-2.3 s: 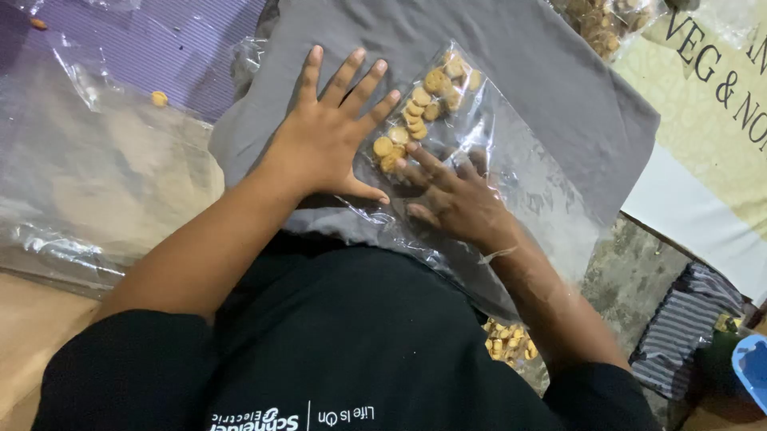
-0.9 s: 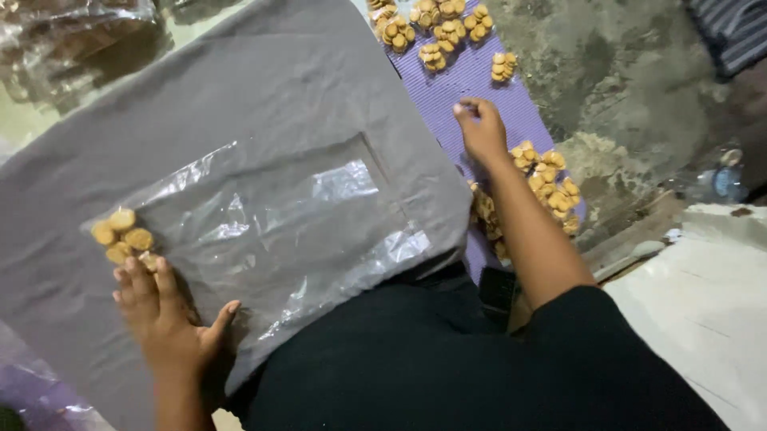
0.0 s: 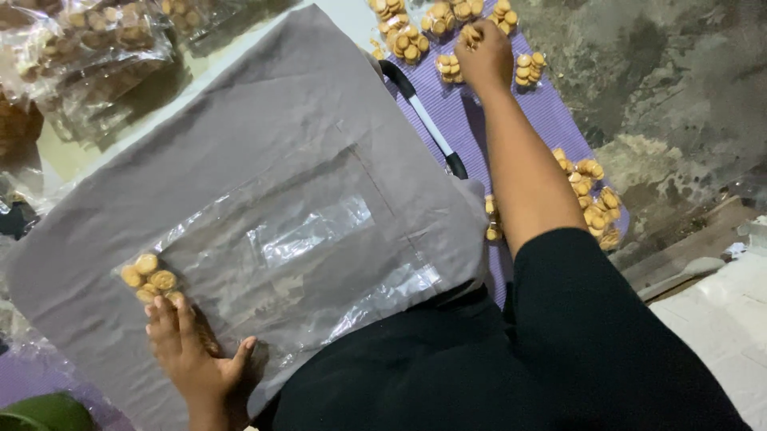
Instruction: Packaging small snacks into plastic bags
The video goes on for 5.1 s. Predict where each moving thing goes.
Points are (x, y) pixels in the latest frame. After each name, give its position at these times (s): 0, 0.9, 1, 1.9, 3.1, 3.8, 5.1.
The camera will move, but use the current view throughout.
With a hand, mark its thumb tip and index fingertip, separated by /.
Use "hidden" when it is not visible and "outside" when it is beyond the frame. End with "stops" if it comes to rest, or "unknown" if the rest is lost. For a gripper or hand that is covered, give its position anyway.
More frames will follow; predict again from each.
large clear plastic bag: (282, 257) (282, 257) (282, 257) (276, 278) (288, 280) (283, 283) (285, 290)
small packet of round crackers: (472, 36) (441, 229) (432, 233) (431, 239) (226, 393) (212, 402) hidden
left hand: (255, 339)/(180, 299) (255, 344)/(180, 318) (271, 344)/(207, 325) (378, 272)/(372, 280) (340, 369)/(339, 388) (254, 403)/(171, 359) (266, 403)/(204, 365)
right hand: (464, 41)/(470, 29) (446, 202)/(431, 194) (425, 221)/(436, 193) (423, 238)/(433, 210) (290, 355)/(256, 361) (276, 367)/(227, 390) (252, 393)/(219, 399)

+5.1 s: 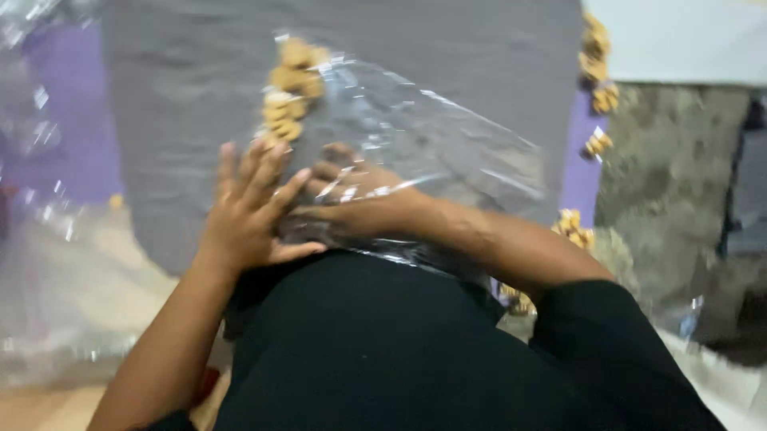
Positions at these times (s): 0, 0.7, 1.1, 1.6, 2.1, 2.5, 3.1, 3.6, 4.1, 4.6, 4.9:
large clear plastic bag: (401, 162) (387, 138) (444, 137) (434, 139) (455, 141) (439, 142) (437, 144) (396, 156) (387, 149) (381, 152) (395, 154)
small packet of round crackers: hidden hidden (570, 227) (569, 223) (620, 193) (574, 134) (527, 136) (436, 111) (340, 85) (318, 75) (322, 78)
left hand: (325, 249)/(311, 174) (345, 231)/(322, 165) (410, 240)/(395, 145) (506, 201)/(532, 168) (519, 175)/(514, 183) (522, 195)/(517, 190) (519, 203)/(521, 197) (514, 223)/(523, 215) (333, 138)/(314, 65) (306, 137)/(280, 54) (304, 134)/(294, 71)
right hand: (315, 234)/(290, 217) (602, 201)/(603, 192) (562, 227)/(578, 224) (557, 226)/(567, 221) (599, 199)/(631, 194) (558, 136)/(601, 132) (534, 152)/(539, 142) (467, 153)/(450, 127) (372, 157)/(348, 95) (365, 145)/(339, 97) (391, 145)/(374, 91)

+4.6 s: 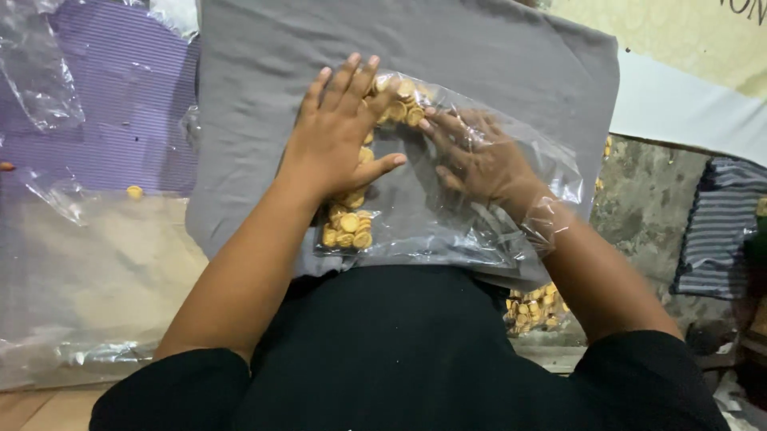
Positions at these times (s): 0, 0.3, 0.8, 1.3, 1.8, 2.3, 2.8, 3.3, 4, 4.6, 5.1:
small packet of round crackers: hidden hidden hidden hidden (585, 304) (621, 301) (581, 191) (525, 180) (465, 183) (430, 175) (397, 150)
left hand: (405, 160)/(398, 82) (404, 157)/(405, 99) (408, 162)/(408, 104) (403, 150)/(410, 91) (412, 161)/(412, 98) (408, 164)/(412, 102) (401, 166)/(407, 103) (406, 164)/(407, 99) (408, 181)/(408, 99) (408, 188)/(404, 103) (403, 181)/(402, 102)
right hand: (439, 171)/(423, 125) (459, 174)/(452, 123) (567, 205)/(575, 183) (649, 294)/(633, 301) (569, 310)/(589, 296) (623, 298)/(623, 293) (567, 201)/(597, 187) (538, 204)/(560, 182) (487, 198)/(483, 176) (474, 215)/(445, 183) (435, 205)/(416, 165)

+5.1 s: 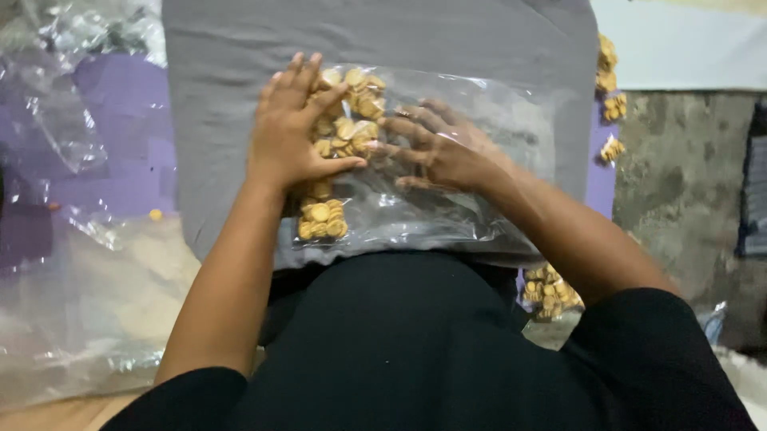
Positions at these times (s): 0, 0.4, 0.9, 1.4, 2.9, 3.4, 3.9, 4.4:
large clear plastic bag: (425, 162) (404, 164) (414, 162) (414, 162) (424, 151) (411, 152) (420, 162) (420, 170)
small packet of round crackers: hidden hidden (608, 269) (613, 273) (427, 183) (359, 174) (359, 179) (351, 184)
left hand: (362, 165)/(346, 89) (350, 144)/(349, 84) (347, 143)/(354, 87) (350, 144)/(360, 89) (345, 134)/(349, 83) (355, 142)/(352, 86) (359, 140)/(360, 83) (364, 145)/(378, 91)

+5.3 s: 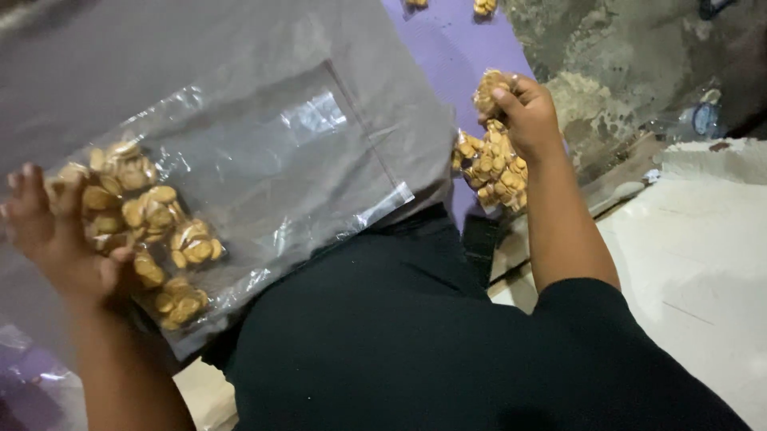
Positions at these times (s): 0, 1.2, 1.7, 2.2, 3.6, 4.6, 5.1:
large clear plastic bag: (234, 198) (222, 193) (216, 202) (244, 187) (179, 168) (151, 109) (171, 102)
small packet of round crackers: (177, 303) (177, 303) (177, 303) (177, 303) (48, 170) (65, 126) (100, 130)
small packet of round crackers: (122, 166) (122, 166) (122, 166) (122, 166) (161, 78) (219, 78) (252, 104)
small packet of round crackers: (153, 212) (153, 212) (153, 212) (153, 212) (145, 122) (190, 111) (211, 127)
small packet of round crackers: (195, 244) (195, 244) (195, 244) (195, 244) (147, 150) (172, 133) (184, 142)
small packet of round crackers: (493, 93) hidden (180, 302) (159, 311) (65, 224) (91, 194) (104, 198)
left hand: (131, 250)/(77, 173) (360, 193)/(371, 174) (359, 216)/(365, 196) (289, 269)/(226, 225) (200, 280)/(167, 205) (115, 170)/(155, 205) (114, 178)/(151, 202)
right hand: (493, 90)/(487, 92) (338, 184)/(309, 173) (222, 270)/(184, 287) (289, 203)/(244, 182) (247, 165)/(197, 101) (287, 141)/(253, 112) (273, 112)/(297, 135)

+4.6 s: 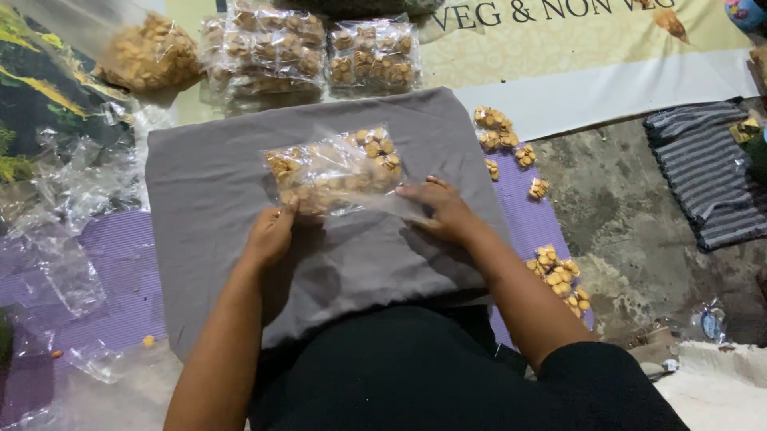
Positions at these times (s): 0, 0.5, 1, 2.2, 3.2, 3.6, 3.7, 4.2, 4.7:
large clear plastic bag: (336, 174) (349, 174) (349, 181) (356, 219) (365, 240) (385, 170) (384, 130) (388, 143) (381, 142)
small packet of round crackers: (285, 165) (301, 174) (300, 170) (309, 206) hidden hidden hidden hidden hidden
small packet of round crackers: (383, 171) (394, 191) (396, 192) (409, 219) hidden hidden hidden hidden hidden
small packet of round crackers: (357, 182) (364, 195) (366, 196) (379, 226) hidden hidden hidden hidden hidden
small packet of round crackers: (330, 193) (333, 200) (334, 201) (346, 236) hidden hidden hidden hidden hidden
small packet of round crackers: (300, 200) (305, 205) (305, 203) (318, 237) hidden hidden hidden hidden hidden
left hand: (299, 197)/(303, 228) (301, 200)/(303, 225) (302, 218)/(294, 226) (294, 294)/(295, 289) (324, 216)/(310, 207) (333, 170)/(323, 161) (348, 159)/(349, 154) (373, 210)/(365, 181) (365, 225)/(350, 185)
right hand: (410, 218)/(398, 194) (409, 199)/(413, 218) (412, 210)/(423, 213) (437, 251)/(445, 250) (395, 214)/(401, 194) (432, 166)/(439, 147) (450, 148)/(463, 141) (432, 184)/(441, 166) (427, 178)/(436, 172)

